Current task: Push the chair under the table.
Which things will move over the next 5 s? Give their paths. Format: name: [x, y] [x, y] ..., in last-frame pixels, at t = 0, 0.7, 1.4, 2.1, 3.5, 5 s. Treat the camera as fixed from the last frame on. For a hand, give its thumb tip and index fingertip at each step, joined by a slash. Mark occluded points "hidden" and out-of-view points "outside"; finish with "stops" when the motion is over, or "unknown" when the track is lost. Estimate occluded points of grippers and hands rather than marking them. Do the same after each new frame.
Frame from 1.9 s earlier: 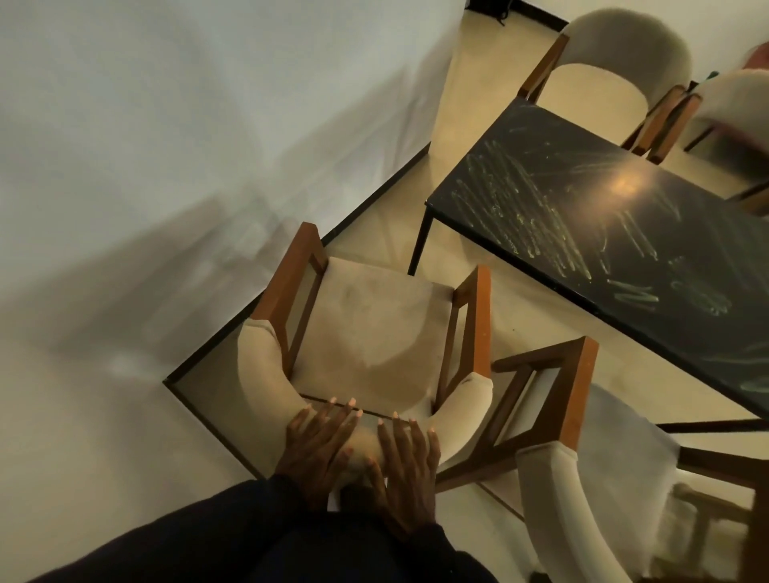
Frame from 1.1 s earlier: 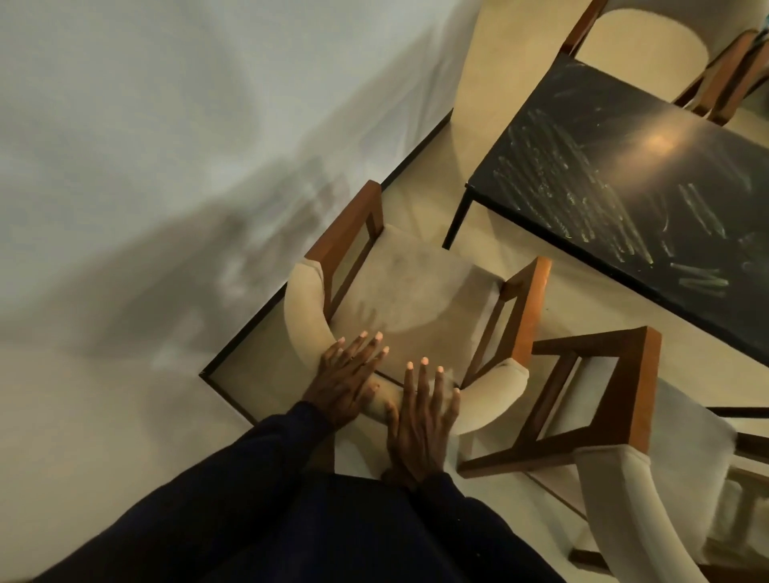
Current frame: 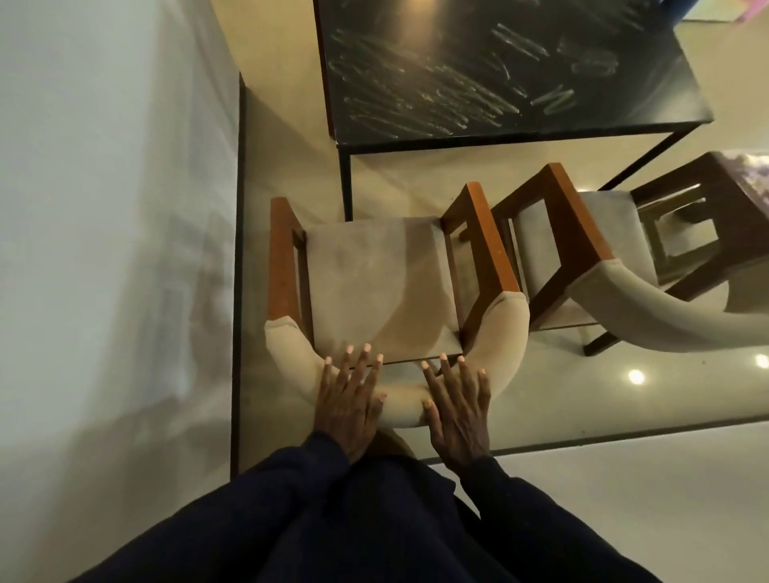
wooden armchair with beige upholstery: [384, 303] [371, 281] [371, 289] [389, 301] [460, 274] [488, 284]
left hand: [380, 394]/[376, 359] [357, 361]/[364, 332] [346, 375]/[359, 353] [358, 390]/[370, 356] [457, 361]/[457, 329] [475, 356]/[463, 324]
right hand: [432, 399]/[433, 363] [414, 362]/[421, 335] [399, 386]/[412, 363] [411, 392]/[420, 371] [514, 355]/[516, 333] [530, 348]/[527, 320]

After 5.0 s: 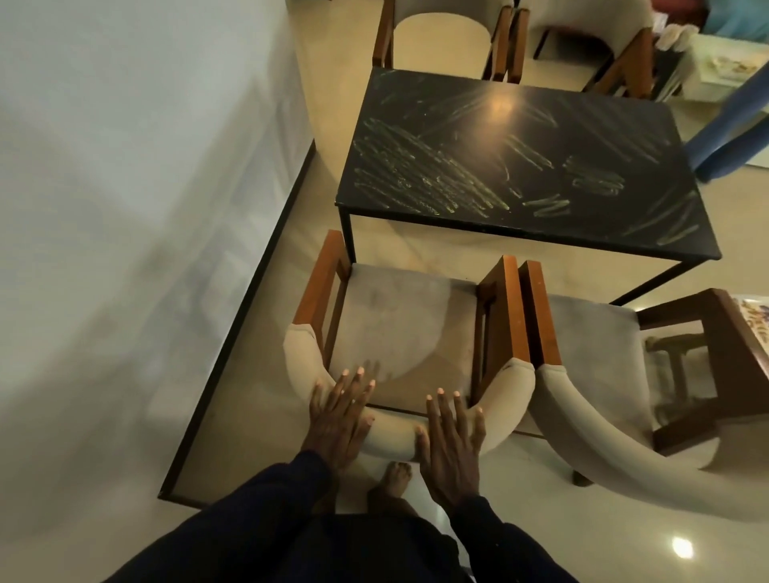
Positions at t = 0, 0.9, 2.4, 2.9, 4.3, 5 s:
left hand: [367, 415]/[369, 381] [373, 419]/[376, 393] [367, 422]/[372, 395] [375, 418]/[380, 391] [466, 405]/[461, 370] [651, 482]/[643, 440]
right hand: [423, 424]/[435, 397] [432, 430]/[436, 407] [438, 426]/[436, 404] [447, 421]/[442, 401] [504, 415]/[516, 380] [700, 483]/[694, 446]

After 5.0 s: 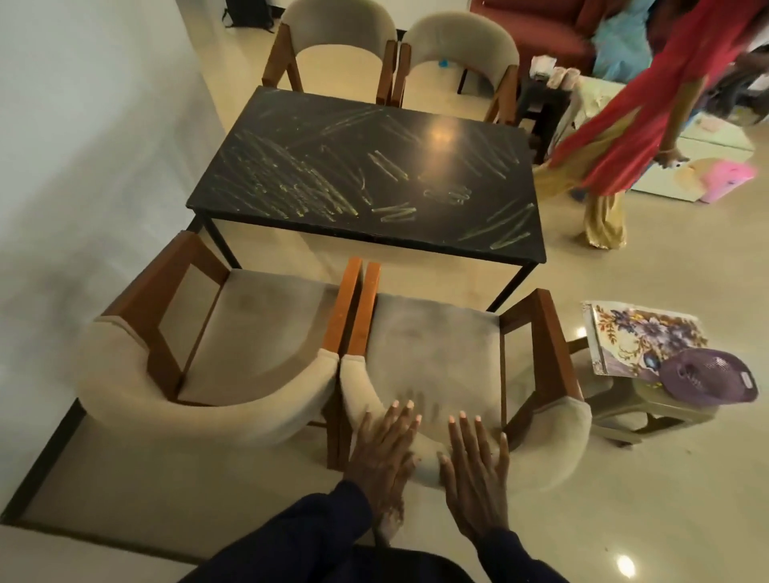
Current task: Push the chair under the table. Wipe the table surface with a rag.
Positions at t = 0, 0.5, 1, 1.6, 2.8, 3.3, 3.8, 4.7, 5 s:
left hand: [409, 460]/[411, 420] [439, 461]/[437, 420] [443, 453]/[439, 417] [442, 452]/[436, 416] [447, 465]/[441, 427] [464, 450]/[454, 407] [548, 413]/[528, 375] [743, 367]/[723, 338] [750, 360]/[739, 333]
right hand: [445, 457]/[453, 424] [473, 467]/[478, 432] [477, 473]/[478, 434] [472, 463]/[481, 425] [471, 470]/[471, 439] [492, 452]/[500, 414] [577, 424]/[583, 390] outside outside

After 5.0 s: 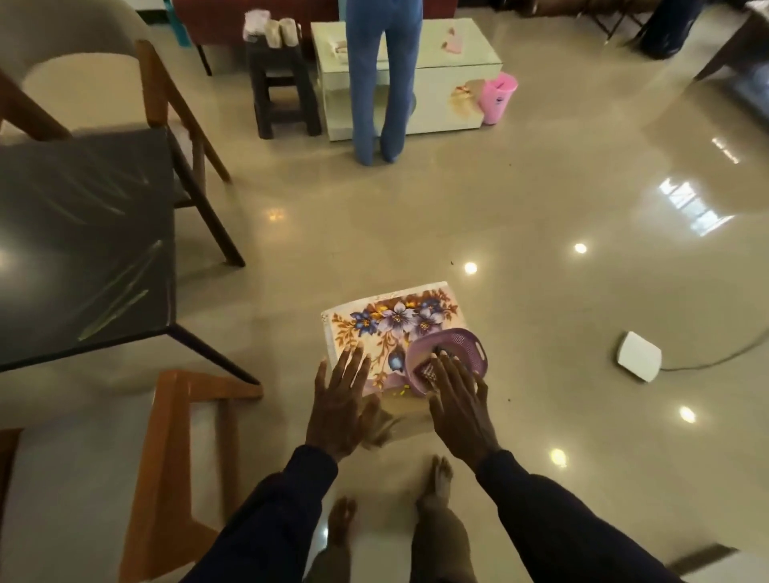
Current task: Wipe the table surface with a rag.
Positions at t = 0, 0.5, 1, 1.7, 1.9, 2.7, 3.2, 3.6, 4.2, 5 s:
checkered rag: [433, 369] [433, 369] [434, 364] [431, 361] [430, 362] [486, 334] [522, 249] [526, 184] [429, 127] [244, 102]
left hand: [376, 395]/[367, 358] [419, 370]/[405, 350] [420, 380]/[402, 364] [426, 392]/[408, 373] [424, 393]/[405, 377] [445, 367]/[422, 349] [479, 284]/[459, 272] [503, 229]/[482, 228] [415, 200]/[401, 209] [274, 141]/[247, 146]
right hand: [433, 396]/[434, 364] [456, 385]/[447, 359] [442, 386]/[432, 359] [449, 387]/[434, 360] [454, 387]/[435, 361] [502, 349]/[487, 328] [534, 264]/[518, 250] [537, 197]/[517, 184] [443, 136]/[420, 127] [256, 105]/[228, 101]

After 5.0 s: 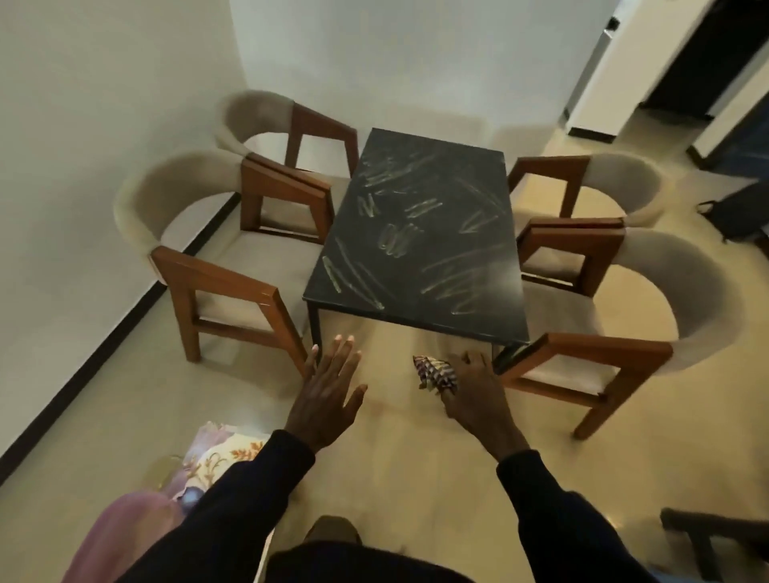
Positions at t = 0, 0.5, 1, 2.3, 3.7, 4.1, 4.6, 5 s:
checkered rag: [436, 374] [429, 298] [425, 287] [443, 280] [409, 299] [384, 304] [383, 297] [416, 278]
left hand: [362, 385]/[357, 353] [375, 306]/[370, 289] [372, 282]/[370, 273] [367, 302]/[363, 290] [347, 305]/[343, 288] [350, 302]/[350, 284] [351, 302]/[352, 283] [362, 303]/[363, 284]
right hand: [442, 392]/[445, 361] [434, 312]/[437, 294] [431, 285]/[434, 274] [439, 285]/[447, 270] [416, 312]/[403, 285] [396, 318]/[379, 295] [393, 312]/[378, 284] [412, 294]/[417, 265]

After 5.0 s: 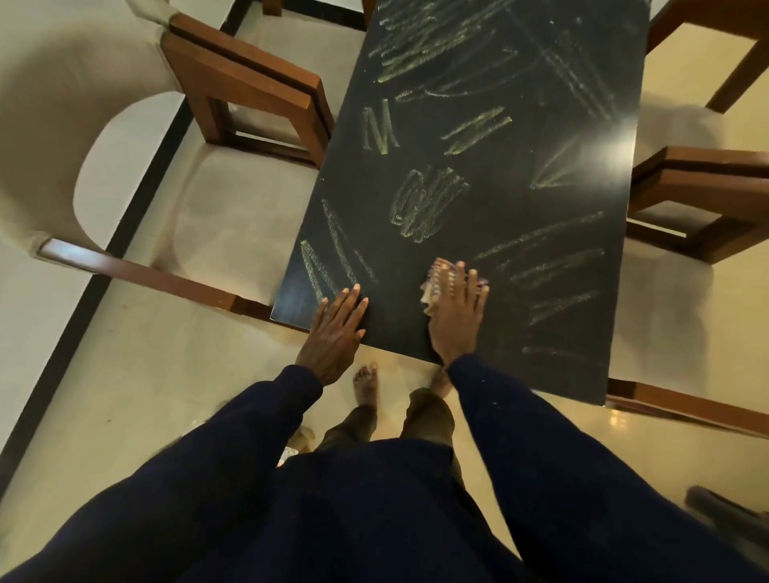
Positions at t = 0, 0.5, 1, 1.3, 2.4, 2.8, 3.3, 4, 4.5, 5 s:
checkered rag: [445, 286] [520, 312] [565, 334] [536, 368] [560, 319] [506, 328] [465, 332] [442, 320] [388, 308] [360, 292]
left hand: [357, 332]/[360, 301] [395, 330]/[400, 298] [425, 338]/[430, 299] [457, 330]/[458, 294] [453, 333]/[444, 285] [447, 335]/[436, 289] [404, 336]/[389, 292] [345, 345]/[325, 304] [317, 357]/[300, 326] [302, 360]/[283, 334]
right hand: [436, 311]/[449, 266] [508, 329]/[529, 295] [558, 346]/[577, 318] [539, 389]/[535, 352] [566, 342]/[561, 298] [520, 348]/[499, 312] [479, 354]/[458, 314] [456, 338]/[431, 308] [411, 320]/[377, 294] [383, 303]/[349, 278]

